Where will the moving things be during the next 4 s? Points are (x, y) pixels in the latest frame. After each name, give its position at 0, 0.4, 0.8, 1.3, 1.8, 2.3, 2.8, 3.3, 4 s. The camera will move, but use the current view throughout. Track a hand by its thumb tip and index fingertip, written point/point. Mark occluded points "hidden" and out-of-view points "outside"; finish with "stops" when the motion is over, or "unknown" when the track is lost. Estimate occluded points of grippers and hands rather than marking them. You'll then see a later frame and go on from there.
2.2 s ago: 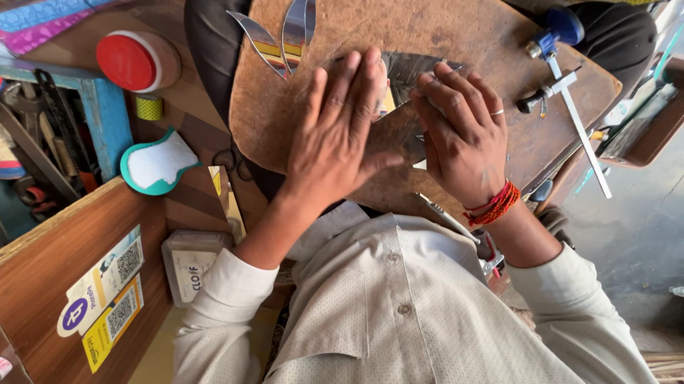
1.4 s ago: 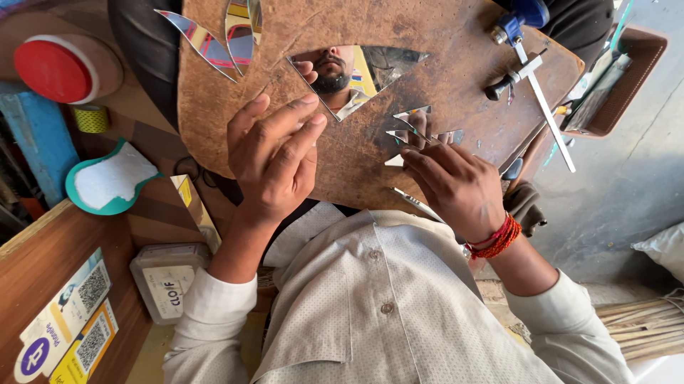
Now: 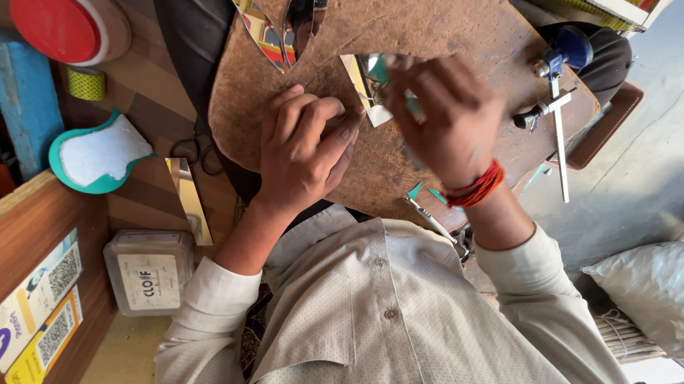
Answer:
teal flared template: (383, 73) (386, 80) (413, 64) (412, 74) (410, 87) (402, 91) (418, 69) (414, 78) (407, 84)
left hand: (351, 132)/(359, 113) (352, 127)/(358, 107) (359, 121)/(366, 101) (364, 120)/(372, 102) (368, 126)/(375, 107) (368, 128)/(375, 111) (371, 128)/(380, 109) (381, 125)/(389, 107) (382, 125)/(387, 107)
right hand: (391, 80)/(395, 72) (403, 79)/(403, 75) (418, 75)/(416, 75) (424, 80)/(425, 81) (432, 88)/(430, 88) (425, 85)/(421, 84) (428, 69)/(426, 66) (435, 85)/(437, 76) (433, 84)/(434, 81)

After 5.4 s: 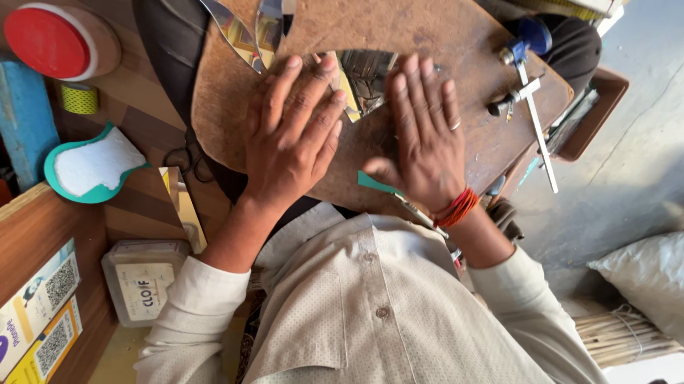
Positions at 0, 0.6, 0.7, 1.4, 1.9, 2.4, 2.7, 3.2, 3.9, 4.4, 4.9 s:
left hand: (337, 122)/(341, 93) (327, 120)/(332, 96) (326, 122)/(331, 99) (409, 163)/(392, 71) (408, 159)/(396, 81) (360, 155)/(322, 69) (368, 213)/(365, 136) (325, 117)/(315, 54) (311, 122)/(301, 85) (327, 134)/(339, 117) (397, 189)/(409, 153)
right hand: (346, 179)/(391, 81) (317, 186)/(347, 95) (335, 172)/(371, 87) (390, 136)/(403, 82) (402, 129)/(401, 80) (407, 126)/(405, 83) (405, 120)/(407, 77) (298, 104)/outside (275, 90)/outside (500, 127)/(523, 24) (455, 115)/(480, 72)

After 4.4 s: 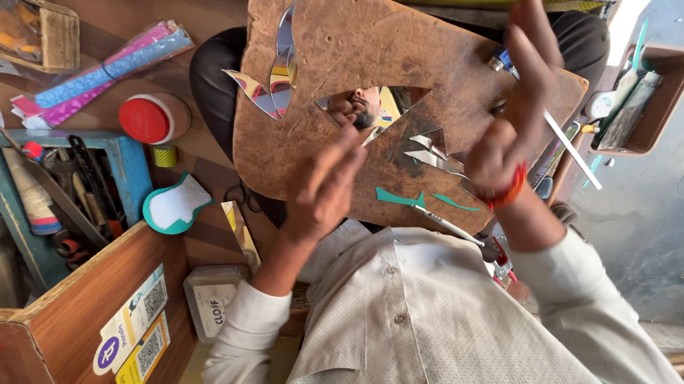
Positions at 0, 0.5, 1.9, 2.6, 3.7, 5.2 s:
circle glass cutter with blue knob and metal arm: (519, 83) (519, 83) (519, 83) (528, 94) (377, 124) (348, 100)
left hand: (354, 161)/(360, 144) (418, 202)/(431, 168) (361, 166)/(349, 139) (335, 143)/(335, 129) (337, 133)/(331, 116) (350, 134)/(328, 141)
right hand: (501, 135)/(510, 38) (460, 129)/(480, 86) (502, 107)/(518, 90) (522, 105)/(548, 104) (407, 120)/(402, 111) (367, 75)/(369, 67)

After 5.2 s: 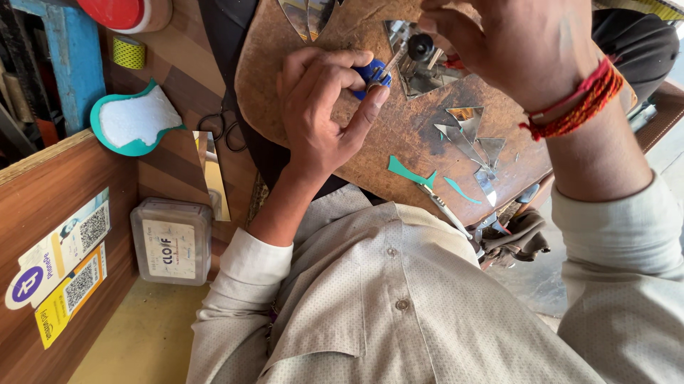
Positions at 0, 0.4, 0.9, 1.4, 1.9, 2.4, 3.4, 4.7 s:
large fan-shaped mirror piece: (425, 64) (425, 64) (425, 64) (444, 61) (454, 113) (457, 114) (442, 52) (442, 52)
small leaf-shaped mirror piece: hidden hidden hidden hidden hidden (405, 94) (373, 80) (406, 125)
circle glass cutter with blue knob and metal arm: (411, 43) (432, 90) (446, 111) (562, 90) stops
left hand: (386, 87)/(357, 89) (385, 88)/(358, 92) (379, 87)/(363, 48) (409, 95)/(399, 45) (420, 105)/(408, 93) (403, 100)/(389, 87) (376, 87)/(350, 66) (400, 118)/(389, 98)
right hand: (433, 18)/(440, 8) (443, 85)/(453, 87) (465, 124)/(465, 120) (562, 102)/(578, 96) (435, 107)/(441, 71) (430, 100)/(428, 54) (395, 125)/(409, 82) (443, 141)/(441, 131)

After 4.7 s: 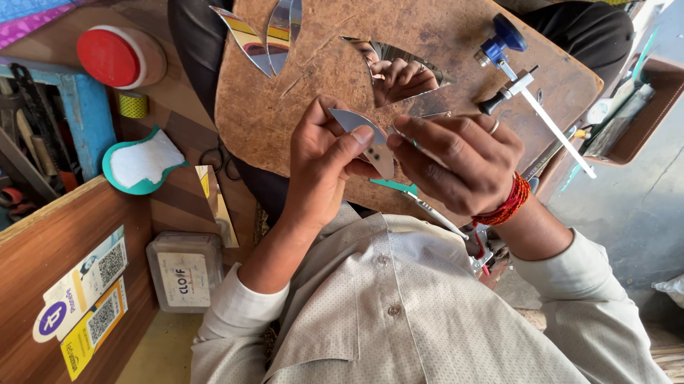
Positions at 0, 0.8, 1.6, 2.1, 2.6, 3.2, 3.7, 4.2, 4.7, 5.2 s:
small leaf-shaped mirror piece: (366, 137) (385, 171) (324, 117) (311, 124) (305, 121) (304, 125) stops
silver pen-style glass cutter: (440, 218) hidden hidden (437, 207) (425, 183) (365, 154) (358, 154) (360, 152) (353, 156) (358, 159)
left hand: (361, 130)/(349, 114) (380, 155)/(369, 143) (333, 118)/(299, 88) (302, 120)/(286, 113) (315, 125)/(299, 101) (300, 127)/(293, 108) (296, 125)/(292, 114) (297, 123)/(293, 115) stops
right hand: (401, 146)/(395, 137) (427, 185)/(424, 168) (434, 222)/(413, 200) (441, 179)/(423, 169) (383, 173)/(381, 161) (339, 136)/(340, 123) (338, 136)/(336, 125) (338, 135)/(336, 124) (335, 136)/(333, 121) (340, 140)/(340, 131)

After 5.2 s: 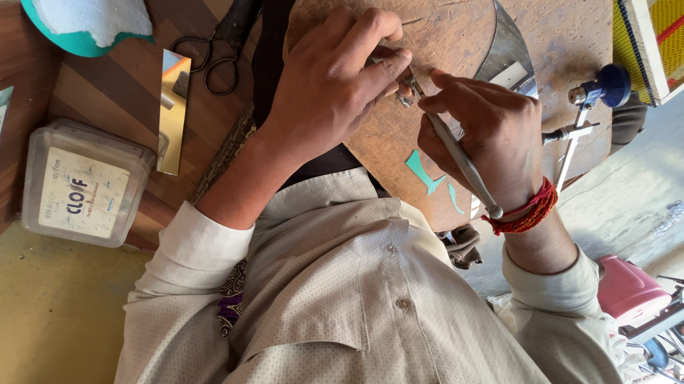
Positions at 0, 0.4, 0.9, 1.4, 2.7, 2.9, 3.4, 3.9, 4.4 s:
small leaf-shaped mirror piece: (402, 82) (403, 82) (408, 95) (405, 66) (436, 61) (432, 56) stops
silver pen-style glass cutter: (455, 147) (495, 131) (457, 140) (512, 186) (511, 128) (506, 106) (496, 97) (490, 90) (490, 100)
left hand: (399, 80)/(398, 61) (396, 78)/(395, 66) (390, 81)/(401, 80) (404, 73)/(391, 52) (422, 84)/(432, 59) (419, 84)/(429, 68) (420, 83)/(431, 57) (423, 81)/(421, 70) (422, 83)/(418, 69)
right hand: (425, 115)/(432, 106) (451, 91)/(456, 80) (414, 99)/(438, 101) (465, 147)/(479, 148) (471, 84)/(480, 66) (473, 69)/(480, 45) (462, 55)/(472, 38) (461, 51)/(470, 32) (456, 69)/(466, 46)

